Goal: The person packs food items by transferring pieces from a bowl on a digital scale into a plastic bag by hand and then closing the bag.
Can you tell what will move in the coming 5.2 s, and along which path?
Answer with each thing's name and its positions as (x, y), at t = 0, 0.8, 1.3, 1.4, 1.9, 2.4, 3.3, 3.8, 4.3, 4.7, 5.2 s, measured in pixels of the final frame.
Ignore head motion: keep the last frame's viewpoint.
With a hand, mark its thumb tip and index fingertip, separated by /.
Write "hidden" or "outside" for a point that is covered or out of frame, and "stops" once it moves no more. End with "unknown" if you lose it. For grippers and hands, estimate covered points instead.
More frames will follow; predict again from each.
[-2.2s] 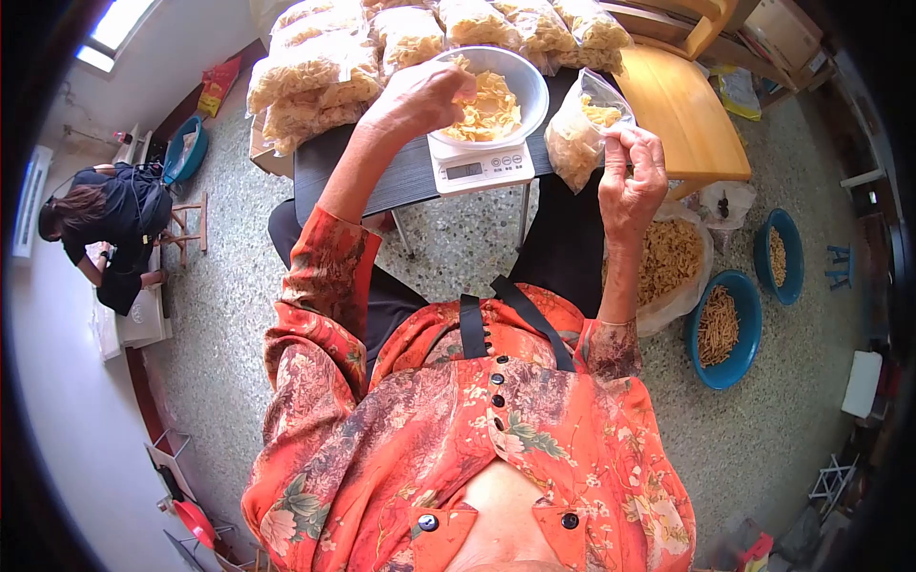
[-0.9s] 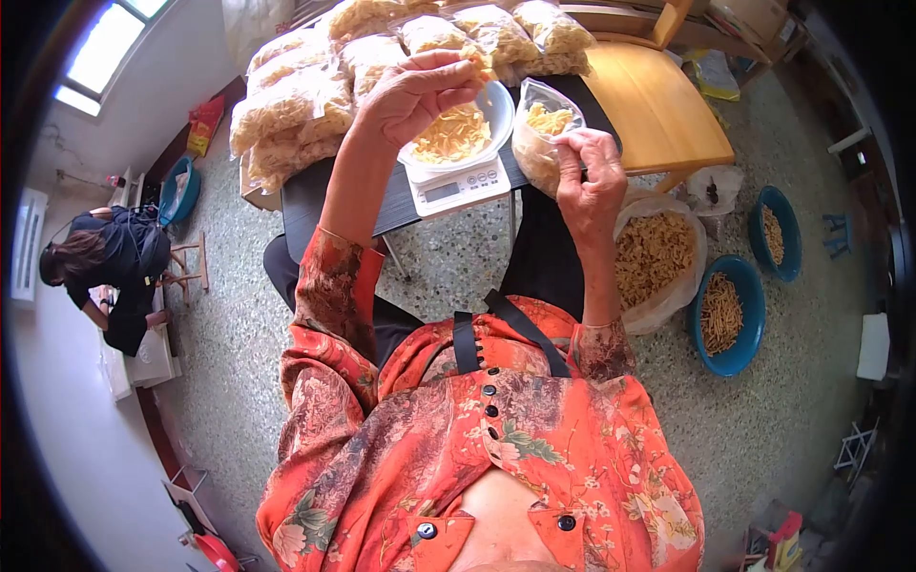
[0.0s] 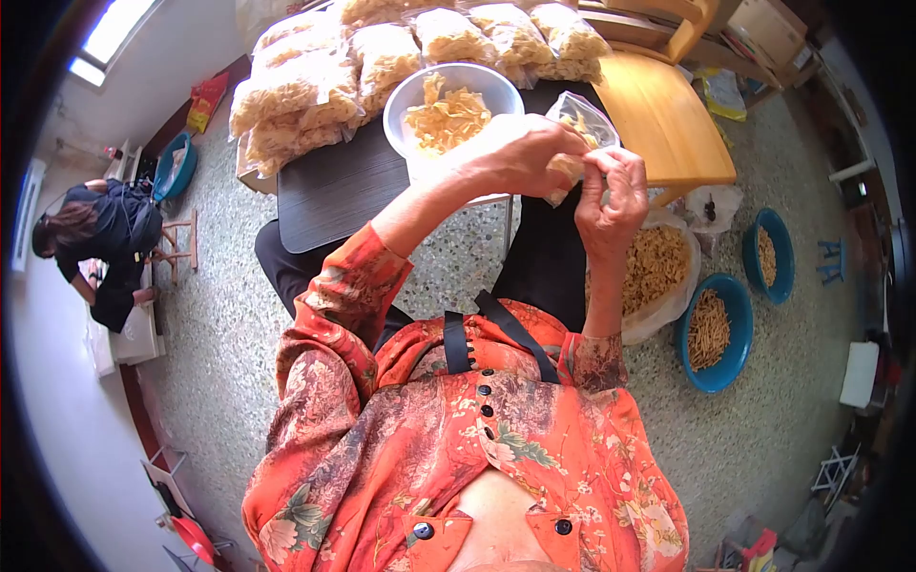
clear plastic bag of dried food: (577, 139) (559, 147) (556, 147) (557, 148) (559, 146) (556, 153) (580, 143) (560, 148) stops
pinch of yellow dried food pieces: hidden hidden hidden (469, 114) (464, 75) (563, 105) hidden hidden hidden hidden hidden
pinch of yellow dried food pieces: hidden hidden hidden hidden hidden hidden hidden hidden (488, 131) (478, 110) (526, 80)
left hand: (566, 184)/(583, 156) (454, 113)/(475, 92) (452, 115)/(463, 107) (454, 110)/(458, 108) (452, 86)/(448, 81) (539, 107)/(536, 97) (564, 186)/(574, 159) (474, 116)/(476, 105) (484, 142)/(490, 122) (475, 110)/(472, 104) (520, 81)/(521, 82)

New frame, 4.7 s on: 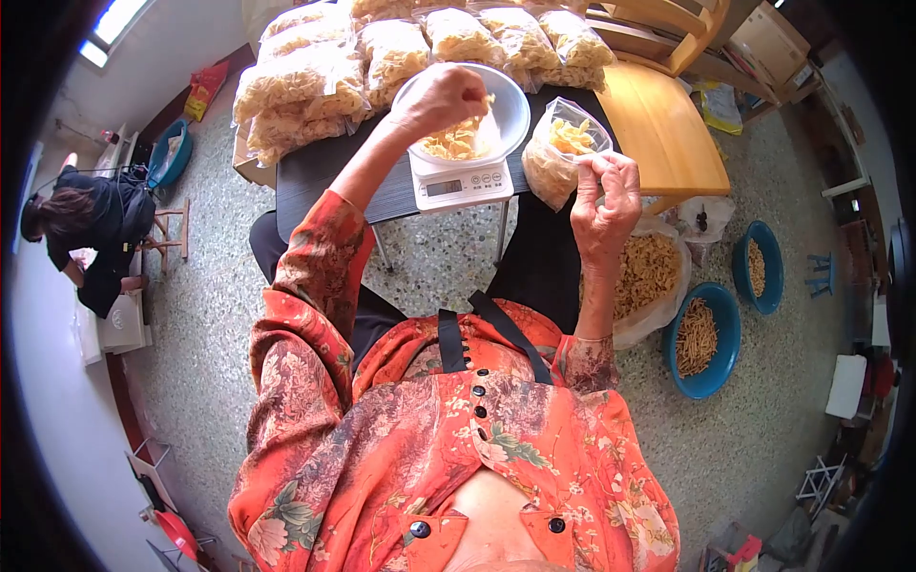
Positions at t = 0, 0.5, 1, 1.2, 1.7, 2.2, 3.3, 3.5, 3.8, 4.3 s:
clear plastic bag of dried food: (563, 152) (560, 152) (573, 164) (577, 164) (577, 155) (564, 153) stops
pinch of yellow dried food pieces: (482, 110) (534, 82) (592, 138) hidden hidden hidden hidden hidden hidden hidden
pinch of yellow dried food pieces: hidden hidden hidden hidden hidden hidden hidden (459, 117) (455, 94) (517, 78)
left hand: (480, 109)/(477, 103) (529, 83)/(529, 84) (579, 138)/(588, 120) (569, 158)/(595, 135) (561, 184)/(583, 158) (434, 143)/(452, 123) (443, 120)/(445, 117) (442, 112)/(446, 112) (454, 90)/(452, 83) (500, 67)/(508, 62)

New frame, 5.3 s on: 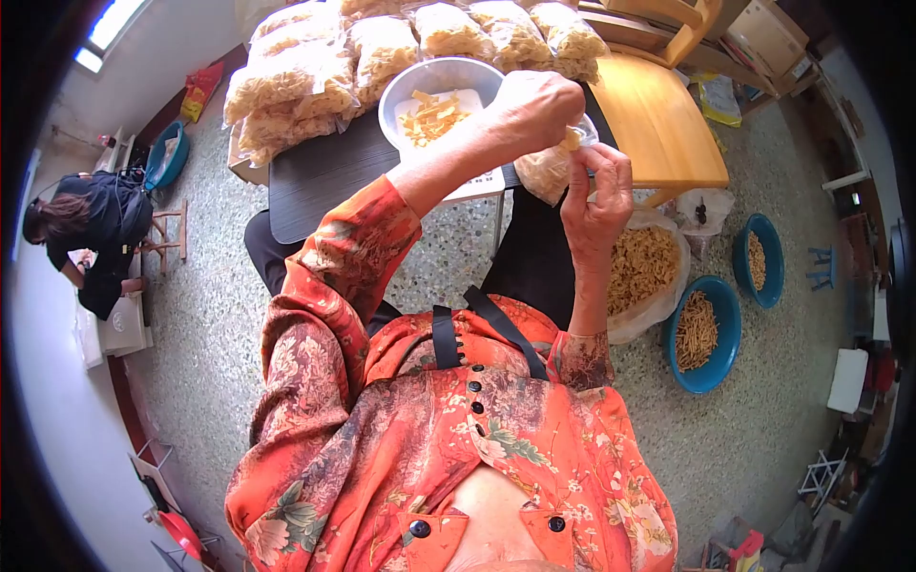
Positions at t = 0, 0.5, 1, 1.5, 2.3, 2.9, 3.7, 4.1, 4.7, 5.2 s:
clear plastic bag of dried food: (552, 160) (554, 147) (549, 147) (552, 145) (557, 158) (569, 145) (551, 147) stops
pinch of yellow dried food pieces: hidden hidden (474, 130) (457, 91) (572, 128) hidden hidden hidden hidden hidden
pinch of yellow dried food pieces: hidden hidden hidden hidden hidden hidden hidden (469, 124) (458, 77) (525, 55)
left hand: (550, 124)/(559, 118) (467, 115)/(469, 105) (457, 137)/(457, 125) (456, 104)/(450, 98) (566, 129)/(571, 110) (563, 180)/(570, 160) (450, 130)/(453, 105) (453, 121)/(455, 117) (445, 69)/(446, 67) (508, 49)/(516, 44)

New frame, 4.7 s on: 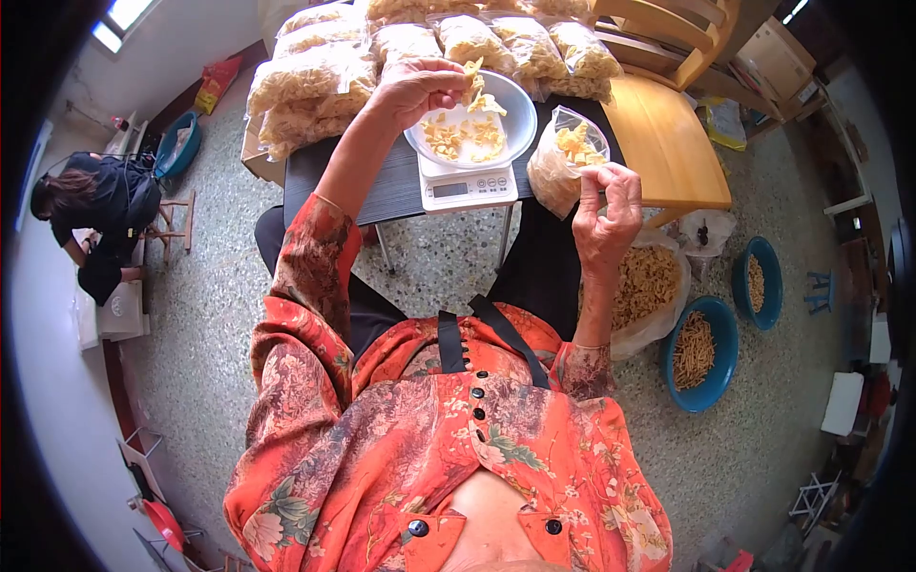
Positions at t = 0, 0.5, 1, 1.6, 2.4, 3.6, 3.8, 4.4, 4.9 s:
pinch of yellow dried food pieces: (479, 89) (548, 72) (586, 158) hidden hidden hidden hidden hidden hidden
pinch of yellow dried food pieces: hidden hidden hidden hidden (492, 134) (587, 159) hidden hidden hidden
left hand: (468, 80)/(468, 79) (532, 65)/(539, 61) (571, 147)/(571, 148) (505, 112)/(505, 100) (483, 121)/(484, 124) (583, 150)/(591, 145) (574, 153)/(579, 151) (441, 138)/(466, 120) (456, 125)/(467, 109)

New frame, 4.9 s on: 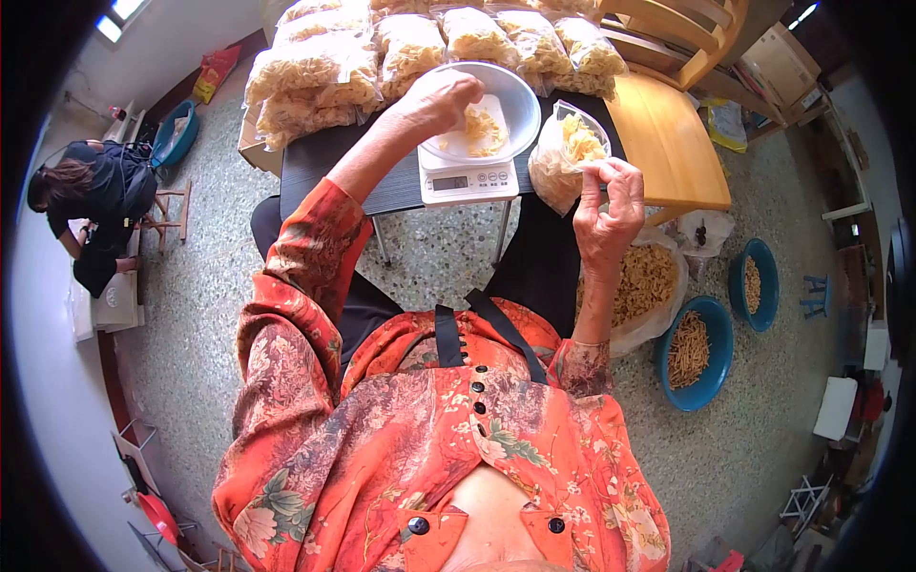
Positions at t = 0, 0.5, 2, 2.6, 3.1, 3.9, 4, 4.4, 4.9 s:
pinch of yellow dried food pieces: hidden (485, 129) (591, 147) (595, 154) hidden hidden hidden hidden hidden
left hand: (458, 117)/(470, 101) (469, 138)/(483, 119) (585, 136)/(585, 128) (589, 149)/(598, 142) (566, 175)/(591, 158) (449, 135)/(477, 103) (446, 138)/(474, 109) (459, 123)/(464, 121) (471, 106)/(473, 103)

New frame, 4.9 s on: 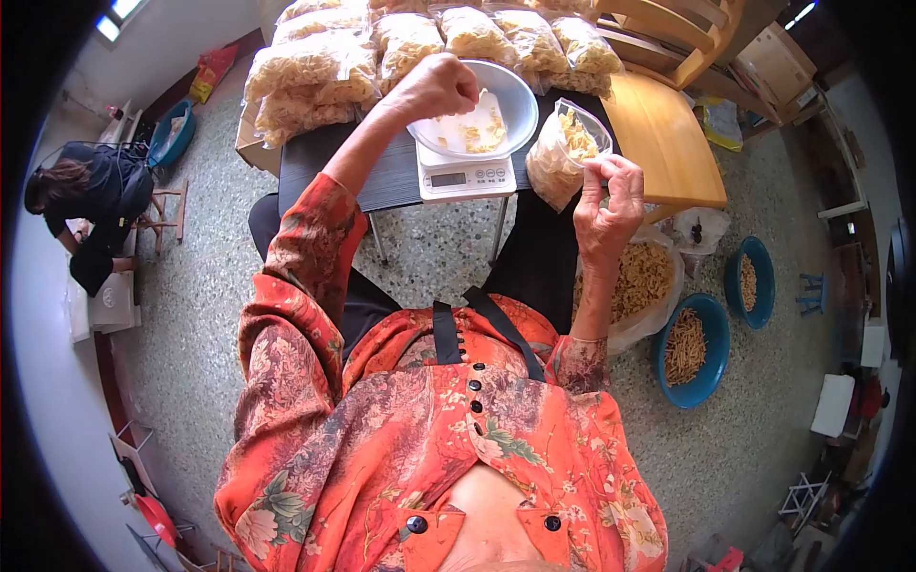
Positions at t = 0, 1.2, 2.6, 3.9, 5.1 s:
pinch of yellow dried food pieces: hidden hidden (469, 131) (569, 124) hidden
left hand: (469, 105)/(471, 101) (576, 146)/(584, 143) (451, 145)/(479, 106) (563, 115)/(561, 109) (563, 136)/(583, 122)

